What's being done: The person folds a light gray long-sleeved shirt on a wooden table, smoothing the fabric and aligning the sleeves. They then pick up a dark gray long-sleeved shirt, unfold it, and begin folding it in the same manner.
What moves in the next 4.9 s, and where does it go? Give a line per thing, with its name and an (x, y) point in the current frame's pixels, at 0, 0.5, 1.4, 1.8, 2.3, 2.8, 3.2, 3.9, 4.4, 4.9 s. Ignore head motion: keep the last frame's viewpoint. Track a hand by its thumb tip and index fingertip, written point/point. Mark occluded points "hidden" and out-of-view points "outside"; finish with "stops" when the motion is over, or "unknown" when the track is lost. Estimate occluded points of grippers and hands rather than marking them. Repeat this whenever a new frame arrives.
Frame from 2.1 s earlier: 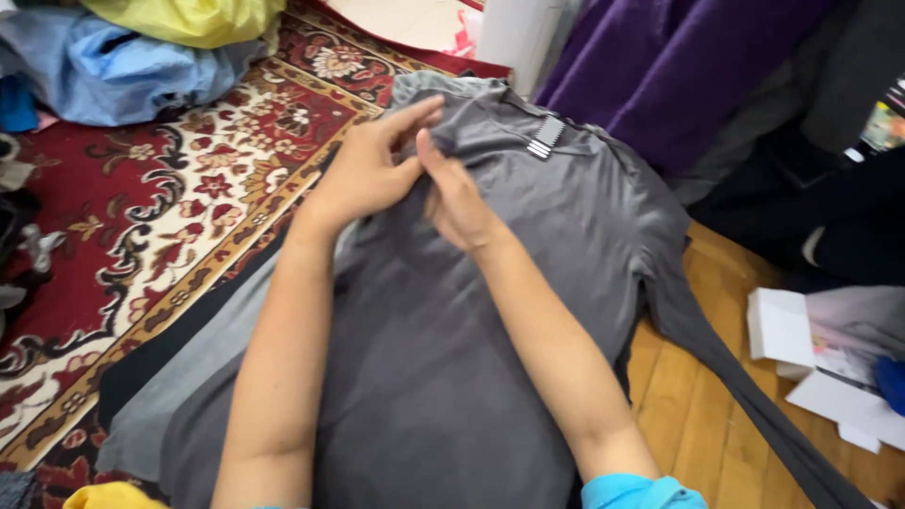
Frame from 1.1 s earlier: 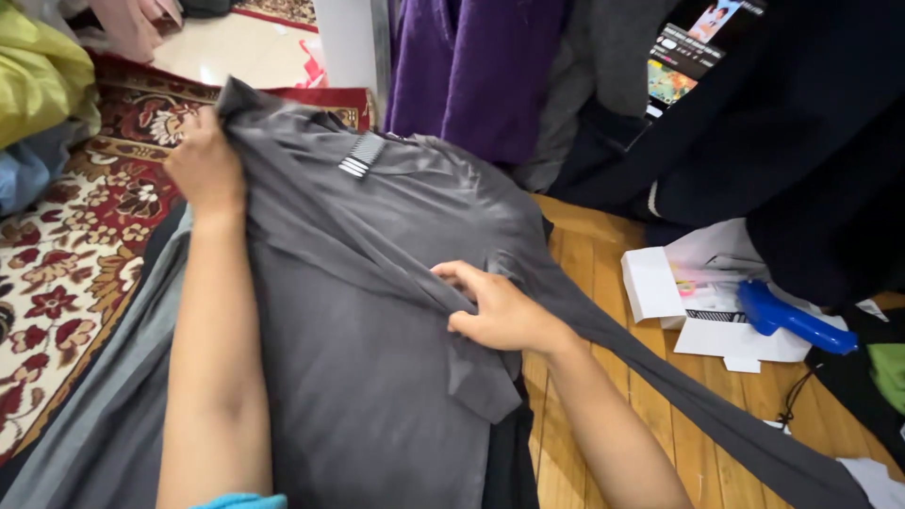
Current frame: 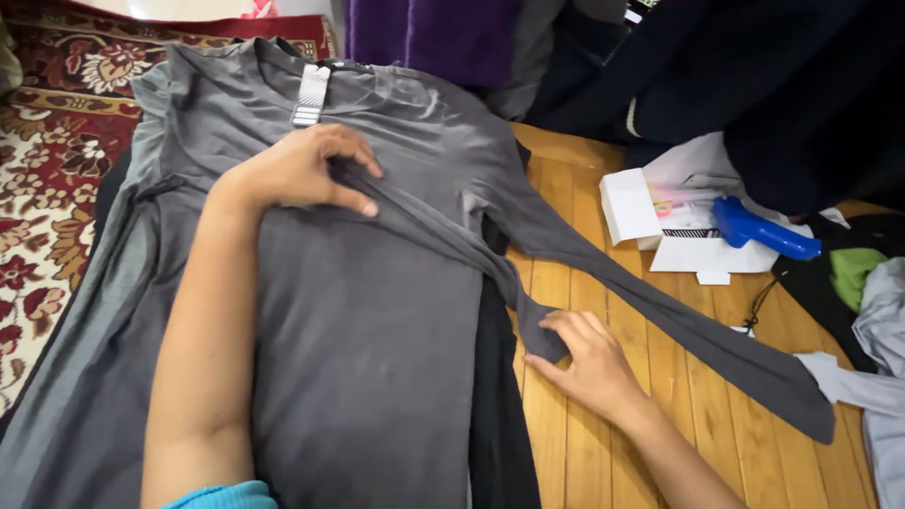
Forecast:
dark gray long-sleeved shirt: (339, 283) (346, 275) (341, 272) (340, 282) (325, 302) (322, 304) (329, 301) (312, 378) (299, 361) (301, 340)
left hand: (369, 215)/(379, 176) (362, 114)/(373, 113) (212, 103)/(204, 99) (232, 124)/(223, 81) (232, 211)/(199, 159) (98, 174)/(113, 138) (175, 168)/(186, 131) (208, 304)/(312, 277) (208, 334)/(230, 287) (133, 330)/(78, 316)
right hand: (527, 361)/(543, 327) (658, 299)/(649, 288) (636, 297)/(628, 288) (607, 316)/(595, 303) (606, 307)/(599, 304) (742, 290)/(726, 285) (621, 352)/(606, 343) (318, 337)/(326, 312) (305, 269)/(291, 249) (349, 243)/(356, 203)

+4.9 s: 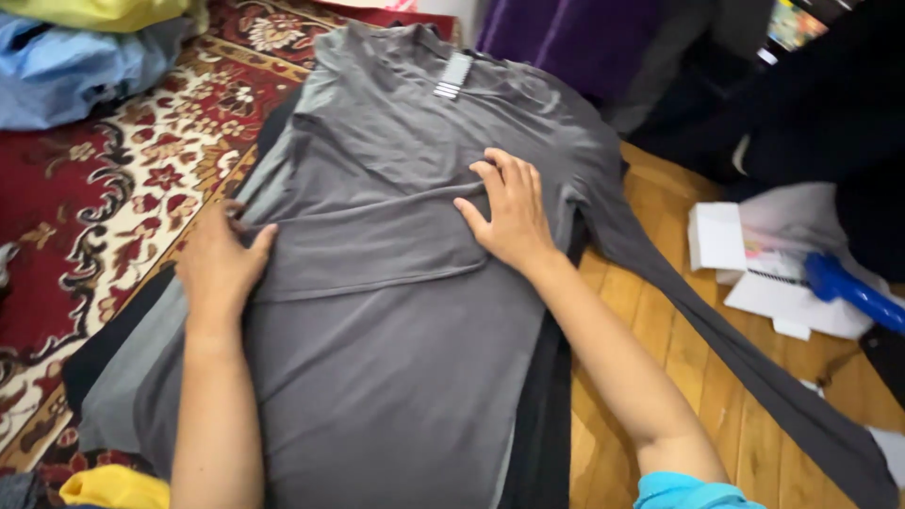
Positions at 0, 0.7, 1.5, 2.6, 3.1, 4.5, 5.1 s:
dark gray long-sleeved shirt: (396, 276) (382, 244) (490, 237) (473, 237) (438, 227) (409, 267) (400, 274)
left hand: (273, 232)/(239, 209) (578, 272)/(599, 237) (652, 240)/(661, 235) (632, 304)/(631, 293) (635, 318)/(648, 306) (264, 116)/(282, 120) (221, 161)/(212, 160)
right hand: (458, 204)/(474, 171) (761, 387)/(776, 368) outside outside (874, 497)/(880, 498) (609, 219)/(602, 220) (556, 130)/(558, 135)

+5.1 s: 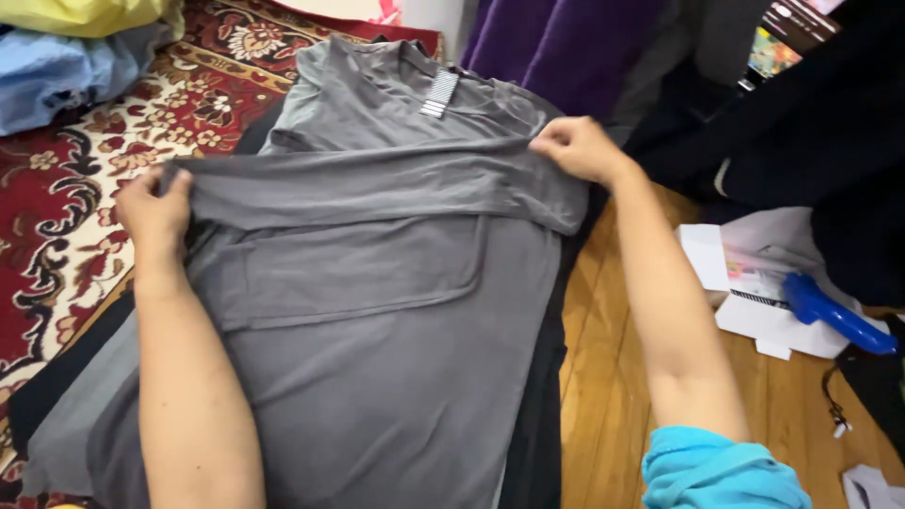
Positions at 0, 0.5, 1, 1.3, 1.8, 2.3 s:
left hand: (187, 172)/(178, 171) (115, 139)/(126, 189) (127, 149)/(142, 168) (64, 142)/(86, 147) (393, 281)/(389, 276) (347, 174)/(337, 170)
right hand: (532, 146)/(535, 150) (441, 187)/(442, 165) (498, 145)/(508, 133) (511, 114)/(515, 110) (453, 194)/(449, 178) (393, 351)/(380, 309)

